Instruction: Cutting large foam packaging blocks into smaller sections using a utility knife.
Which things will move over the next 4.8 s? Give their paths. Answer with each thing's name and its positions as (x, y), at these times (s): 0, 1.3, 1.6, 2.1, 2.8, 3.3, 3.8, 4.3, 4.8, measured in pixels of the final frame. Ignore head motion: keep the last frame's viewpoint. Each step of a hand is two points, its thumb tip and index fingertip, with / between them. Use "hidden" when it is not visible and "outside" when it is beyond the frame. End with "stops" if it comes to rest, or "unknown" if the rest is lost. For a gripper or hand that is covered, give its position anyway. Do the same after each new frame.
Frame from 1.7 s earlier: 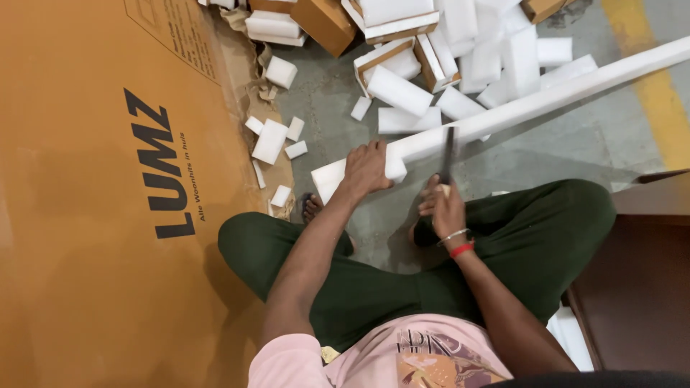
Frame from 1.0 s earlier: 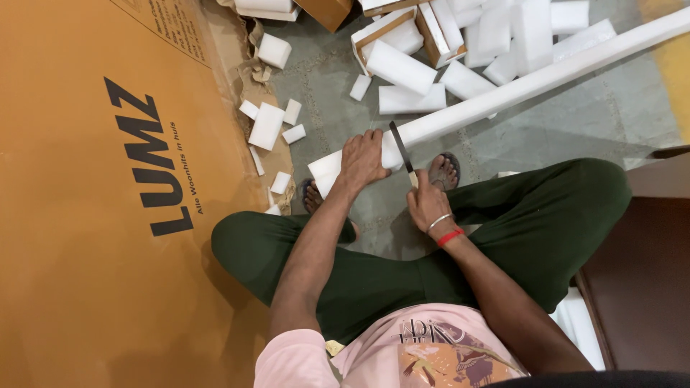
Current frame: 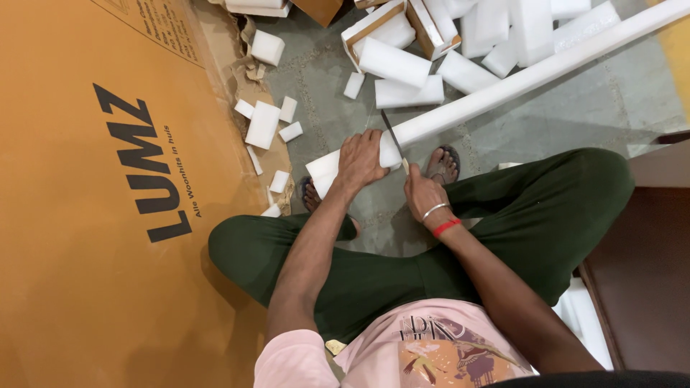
knife with dark blade and cream handle: (398, 148) (397, 158) (397, 157) (403, 177) (435, 132) (452, 118) (460, 55) (500, 82) (516, 75)
long white foam strip: (515, 84) (518, 92) (514, 94) (529, 81) (554, 69) (554, 69) (554, 69) (554, 69) (578, 59)
white rectangular foam block: (354, 165) (356, 169) (357, 169) (356, 170) (379, 178) (347, 174) (371, 169) (458, 133) (457, 130)
white rectangular foam block: hidden hidden hidden hidden (410, 166) (413, 154) (487, 14) stops
left hand: (385, 169)/(380, 136) (387, 176)/(381, 143) (387, 178)/(381, 146) (391, 176)/(381, 138) (389, 162)/(380, 123) (368, 160)/(354, 138) (389, 158)/(376, 132) (409, 148)/(390, 114) (419, 170)/(390, 154)
right hand: (407, 179)/(413, 174) (411, 186)/(413, 178) (410, 183)/(411, 177) (411, 190)/(413, 187) (411, 161)/(416, 152) (419, 146)/(435, 137) (433, 94)/(446, 78) (484, 126)/(501, 105) (501, 115)/(510, 104)

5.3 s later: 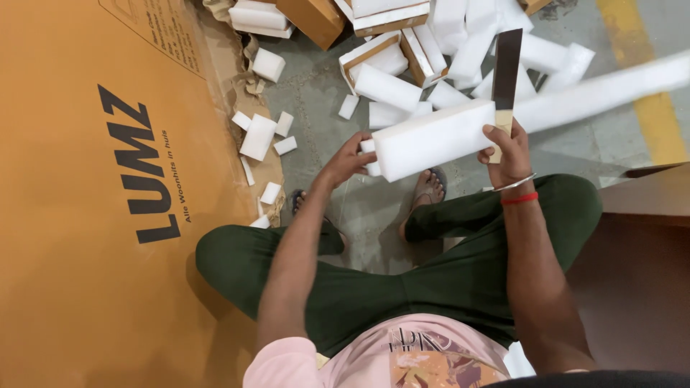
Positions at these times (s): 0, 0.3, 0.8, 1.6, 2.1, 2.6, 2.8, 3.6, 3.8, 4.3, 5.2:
knife with dark blade and cream handle: (503, 95) (493, 99) (491, 97) (492, 100) (488, 104) (484, 105) (484, 104) (454, 122) stops
long white foam strip: (544, 109) (508, 161) (507, 162) (501, 73) (542, 126) (482, 86) (502, 78) (505, 123) (499, 123) stops
white rectangular foam block: (434, 140) (427, 144) (425, 142) (426, 145) (423, 147) (423, 149) (422, 148) (410, 146) (408, 146) (405, 147) (400, 145)
left hand: (377, 151)/(376, 136) (339, 171)/(334, 159) (351, 183)/(335, 172) (362, 143)/(346, 137) (367, 157)/(353, 145) (352, 146)/(337, 141) (358, 144)/(344, 137) (358, 152)/(363, 134) (375, 164)/(365, 133) (378, 165)/(366, 132) (373, 158)/(364, 134)
right hand: (487, 128)/(486, 117) (479, 131)/(478, 122) (475, 131)/(476, 121) (476, 131)/(475, 120) (473, 132)/(471, 121) (470, 134)/(469, 124) (469, 134)/(468, 125) (443, 140)/(447, 139) (441, 142)/(443, 138) stops

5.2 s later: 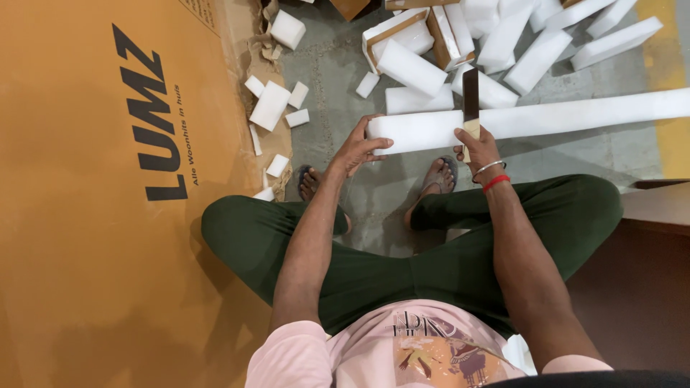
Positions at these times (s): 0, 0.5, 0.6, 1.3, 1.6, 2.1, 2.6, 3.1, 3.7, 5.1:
knife with dark blade and cream handle: (471, 112) (493, 116) (497, 118) (498, 152) (494, 155) (487, 159) (484, 152) (409, 158) (404, 162) (398, 166)
long white foam strip: (534, 120) (540, 118) (541, 117) (552, 114) (553, 114) (544, 108) (544, 111) (512, 125) (501, 121) (502, 124)
white rectangular foam block: (417, 133) (422, 134) (422, 133) (440, 140) (434, 151) (416, 164) (385, 156) (359, 167) (359, 168) (358, 172)
left hand: (390, 143)/(382, 117) (396, 143)/(387, 118) (397, 143)/(389, 118) (416, 153)/(407, 122) (414, 137)/(397, 137) (453, 160)/(438, 151) (416, 169)/(407, 126) (385, 178)/(384, 141) (385, 180)/(381, 146) (385, 182)/(380, 152)
right hand: (456, 129)/(459, 130) (459, 131)/(473, 127) (460, 131)/(475, 129) (485, 135)/(475, 139) (477, 141)/(471, 144) (464, 151)/(463, 147) (458, 164)/(463, 164) (414, 190)/(420, 181) (411, 194)/(416, 190) (409, 196)/(413, 192)

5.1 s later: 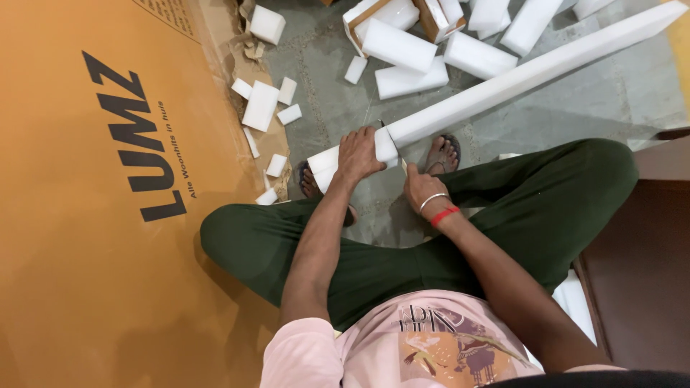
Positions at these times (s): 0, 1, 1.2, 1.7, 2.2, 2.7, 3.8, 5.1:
knife with dark blade and cream handle: (395, 149) (392, 172) (409, 148) (430, 119) (526, 26) (418, 103) (495, 54) (472, 69)
long white foam strip: (498, 89) (534, 74) (547, 73) (547, 73) (547, 73) (547, 73) (538, 77) (484, 87)
white rectangular foam block: (353, 161) (350, 160) (347, 155) (381, 173) (361, 167) (388, 167) (461, 116) (423, 109)
white rectangular foam block: hidden hidden (334, 149) (406, 142) (447, 41) outside stops
left hand: (382, 168)/(373, 136) (383, 168)/(368, 130) (377, 150)/(350, 114) (392, 154)/(387, 125) (376, 156)/(364, 133) (402, 157)/(398, 134) (397, 145)/(385, 135) (353, 120)/(357, 103)
right hand: (409, 178)/(413, 173) (404, 187)/(408, 183) (415, 172)/(421, 160) (408, 147)/(413, 132) (467, 57)/(495, 40) (414, 142)/(422, 120) (493, 98)/(502, 77) (466, 102)/(467, 89)

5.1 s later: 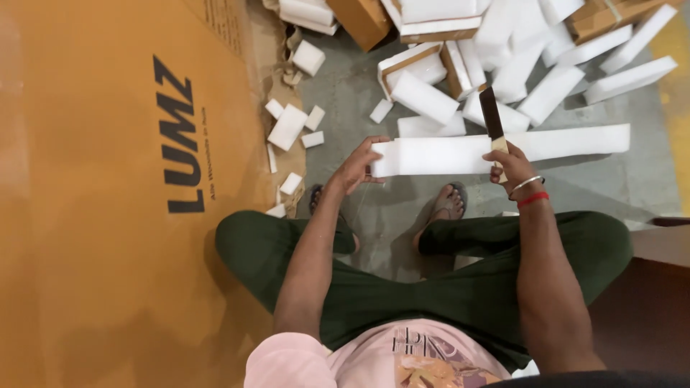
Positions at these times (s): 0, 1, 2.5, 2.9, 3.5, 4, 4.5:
knife with dark blade and cream handle: (494, 129) (469, 125) (470, 122) (497, 137) (483, 179) (502, 167) (469, 165)
long white foam strip: (507, 147) (495, 147) (498, 145) (500, 138) (520, 143) (588, 106) (509, 84)
white rectangular foam block: (444, 156) (423, 159) (422, 155) (421, 152) (439, 161) (430, 174) (397, 201)
left hand: (381, 155)/(386, 141) (398, 169)/(390, 140) (399, 161)/(390, 137) (399, 158)/(390, 138) (417, 169)/(410, 145) (407, 182)/(397, 153) (424, 195)/(404, 163)
right hand: (485, 157)/(487, 146) (462, 156)/(462, 143) (460, 151)/(464, 146) (457, 149)/(475, 150) (489, 155)/(474, 155) (475, 160)/(479, 165) (435, 173)/(449, 163)

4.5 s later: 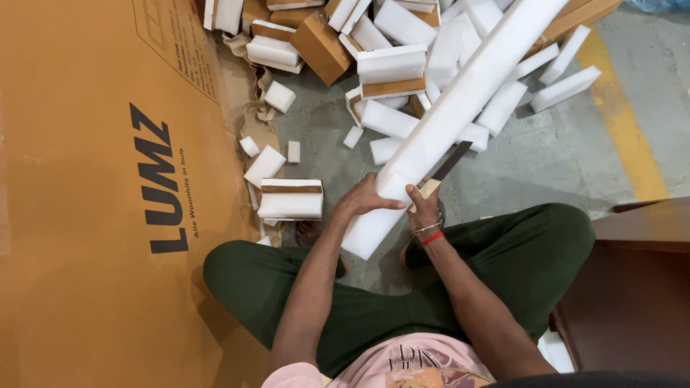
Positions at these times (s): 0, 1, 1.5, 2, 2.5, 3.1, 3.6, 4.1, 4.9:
knife with dark blade and cream handle: (440, 175) (397, 186) (390, 196) (389, 197) (383, 191) (383, 202) (393, 224) (387, 217) (430, 173)
long white foam strip: (464, 97) (455, 160) (451, 157) (450, 157) (445, 173) (443, 178) (445, 179) (477, 164) (477, 164)
white rectangular foam block: (377, 218) (352, 206) (350, 206) (349, 207) (351, 214) (350, 219) (349, 219) (338, 208) (392, 225)
white rectangular foam block: hidden hidden hidden hidden hidden hidden hidden (336, 197) (413, 207)
left hand: (402, 208)/(379, 180) (375, 216)/(368, 181) (373, 217)/(366, 181) (372, 218)/(366, 184) (373, 222)/(369, 193) (372, 225)/(369, 197) (372, 229)/(366, 198) (365, 213)/(348, 177) (397, 209)/(389, 188)
right hand: (409, 186)/(421, 175) (405, 216)/(410, 206) (401, 227)/(406, 217) (401, 231)/(407, 223) (395, 222)/(401, 215) (395, 230)/(401, 223) (399, 240)/(405, 235) (396, 235)/(401, 230) (410, 194)/(414, 196)

